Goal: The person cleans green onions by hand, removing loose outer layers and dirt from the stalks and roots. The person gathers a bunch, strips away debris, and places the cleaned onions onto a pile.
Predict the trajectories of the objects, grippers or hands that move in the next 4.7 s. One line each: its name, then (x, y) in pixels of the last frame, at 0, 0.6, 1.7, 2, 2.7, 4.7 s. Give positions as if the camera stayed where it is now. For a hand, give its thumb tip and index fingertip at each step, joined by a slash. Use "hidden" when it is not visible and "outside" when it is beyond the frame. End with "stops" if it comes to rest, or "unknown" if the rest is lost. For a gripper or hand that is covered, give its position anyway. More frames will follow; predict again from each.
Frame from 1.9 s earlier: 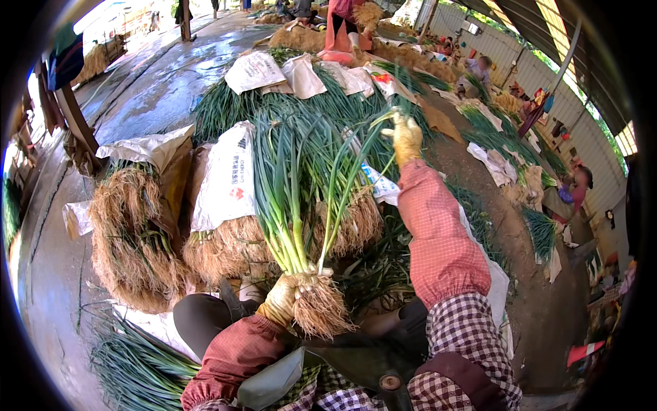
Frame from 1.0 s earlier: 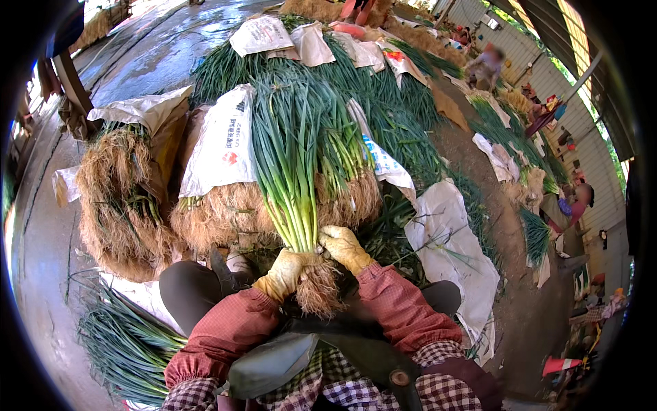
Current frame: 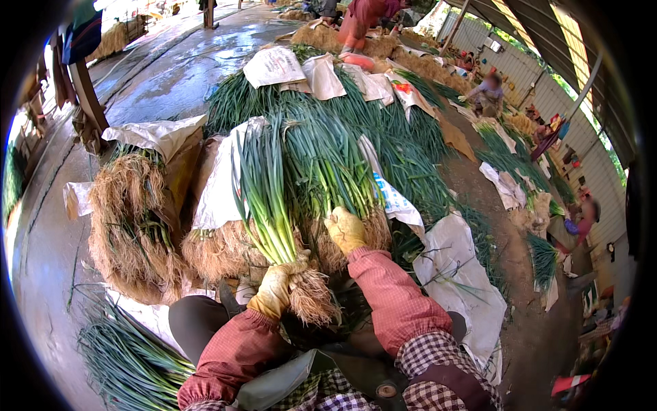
large bunch of green onions: (273, 224) (288, 234) (287, 230) (295, 242) stops
left hand: (301, 267)/(306, 256) (313, 275)/(319, 266) (308, 273)/(314, 265) (318, 284)/(323, 276) (314, 281)/(320, 273) (311, 278)/(325, 271)
right hand: (327, 220)/(334, 219) (353, 261)/(357, 256) (330, 245)/(328, 247) (332, 240)/(344, 242) (323, 257)/(322, 257) (348, 295)/(351, 297)

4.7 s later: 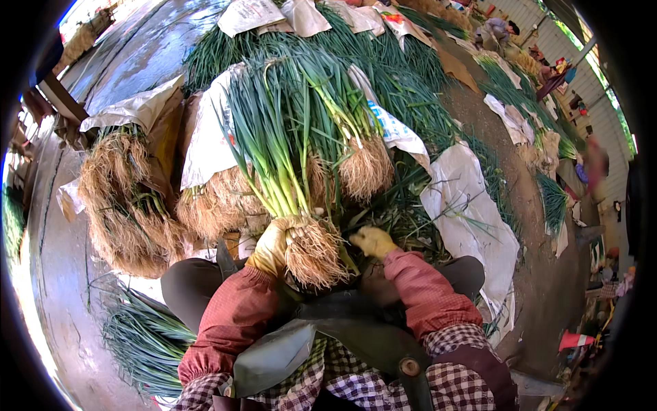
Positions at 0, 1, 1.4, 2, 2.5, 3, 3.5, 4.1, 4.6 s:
left hand: (302, 221)/(317, 212) (297, 224)/(301, 222) (301, 224)/(308, 220) (306, 228)/(313, 221) (313, 221)/(318, 206) (298, 218)/(306, 207) (309, 219)/(315, 204) (317, 222)/(320, 219) (305, 216)/(319, 206)
right hand: (348, 234)/(352, 236) (306, 224)/(306, 220) (327, 229)/(329, 227) (383, 147)/(362, 146) (353, 137)/(365, 129) (372, 176)/(364, 179) (326, 133)/(342, 119) (322, 199)/(329, 198) (337, 211)/(338, 211)

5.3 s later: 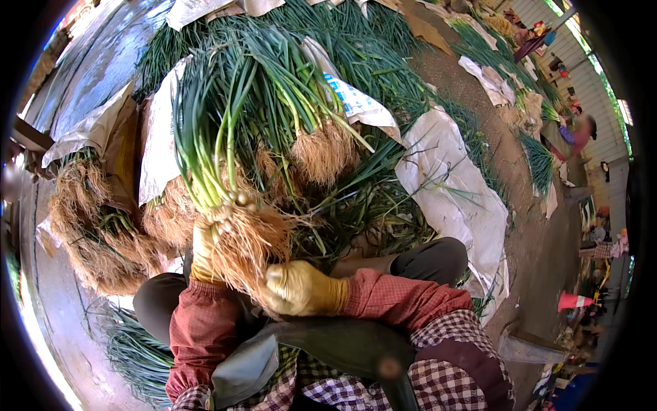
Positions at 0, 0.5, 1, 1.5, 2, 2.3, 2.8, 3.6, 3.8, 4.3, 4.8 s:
large bunch of green onions: (214, 177) (231, 173) (209, 174) (239, 171) (234, 173) (243, 173) (238, 174) (249, 175) (248, 173) (246, 173) (241, 170)
left hand: (229, 213)/(236, 197) (254, 214)/(262, 202) (242, 212)/(246, 197) (267, 212)/(272, 205) (259, 212)/(264, 204) (273, 219)/(277, 215) (262, 213)/(270, 203) (279, 220)/(284, 219) (275, 220)/(281, 222) (275, 217)/(281, 208) (280, 218)/(286, 213)
right hand: (270, 289)/(265, 281) (365, 227)/(361, 216) (290, 147)/(298, 145) (289, 169)/(282, 175) (270, 187)/(274, 168) (275, 192)/(282, 190) (365, 258)/(369, 253) (294, 166)/(297, 175) (277, 160)/(283, 163) (348, 152)/(341, 157) (289, 186)/(280, 192)

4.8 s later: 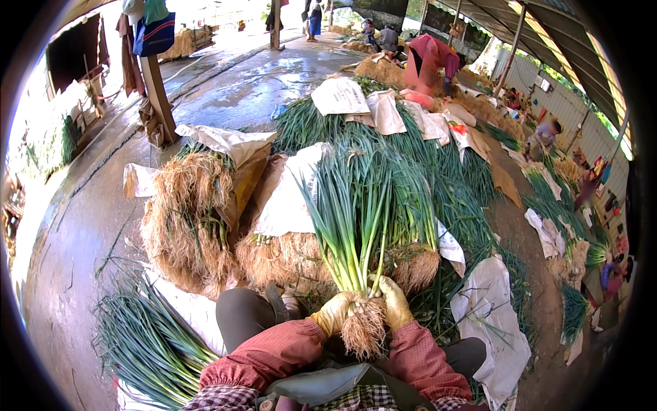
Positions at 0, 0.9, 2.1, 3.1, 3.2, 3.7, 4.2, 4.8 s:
large bunch of green onions: (352, 252) (356, 261) (426, 250) (484, 259) (479, 254) (354, 221) (67, 350) (177, 382)
left hand: (366, 296)/(370, 295) (364, 304)/(369, 303) (412, 305)/(409, 304) (381, 269)/(371, 237) (436, 252)/(427, 223) (305, 225)/(344, 205) (81, 361)/(57, 344) (201, 381)/(185, 393)
right hand: (381, 277)/(371, 280) (375, 280)/(370, 280) (464, 225)/(417, 208) (489, 243)/(487, 245) (481, 238)/(478, 239) (472, 231)/(463, 226) (447, 235)/(441, 233) (408, 260)/(408, 254)

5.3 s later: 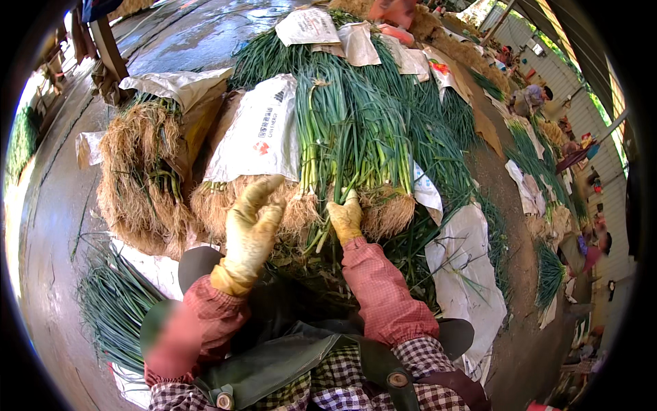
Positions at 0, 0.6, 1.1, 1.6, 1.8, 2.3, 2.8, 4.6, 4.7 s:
small bunch of green onions: hidden (379, 166) (349, 194) (342, 199) (342, 201) (327, 182) (325, 188) (323, 192) (329, 190)
left hand: (281, 203)/(277, 178) (337, 219)/(340, 214) (322, 221)/(330, 219) (324, 229)/(329, 231) (340, 242)/(339, 238) (316, 225)/(321, 239) (301, 221)/(317, 236) (317, 233)/(319, 238) (322, 235)/(322, 239)
right hand: (331, 200)/(337, 191) (371, 196)/(373, 193) (340, 216)/(328, 213) (355, 226)/(343, 231) (335, 218)/(332, 218) (365, 172)/(373, 172) (302, 228)/(307, 228) (404, 253)/(398, 255) (399, 264)/(394, 266)

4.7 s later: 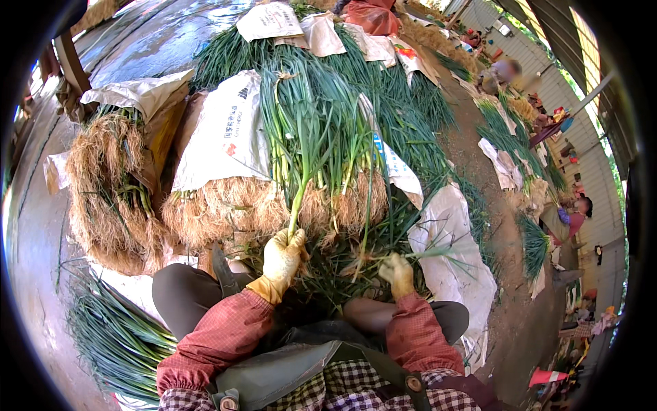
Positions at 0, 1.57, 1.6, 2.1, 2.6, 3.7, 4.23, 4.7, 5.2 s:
small bunch of green onions: (301, 187) (283, 176) (284, 176) (285, 173) (306, 186) (282, 190) (312, 197) (298, 199) (303, 201)
handful of onion leaf scraps: hidden hidden hidden hidden hidden hidden hidden (348, 266) (375, 271)
left hand: (298, 234)/(300, 239) (290, 215)/(292, 225) (289, 214)/(291, 225) (297, 217)/(300, 223) (307, 230)/(310, 225) (269, 230)/(272, 230) (309, 236)/(312, 237) (304, 241)/(304, 241) (318, 243)/(318, 239)
right hand: (381, 253)/(377, 256) (384, 203)/(379, 195) (395, 210)/(391, 203) (357, 204)/(355, 197) (322, 212)/(316, 217) (343, 356)/(339, 359) (406, 301)/(394, 306) (305, 285)/(313, 257) (397, 285)/(397, 279)

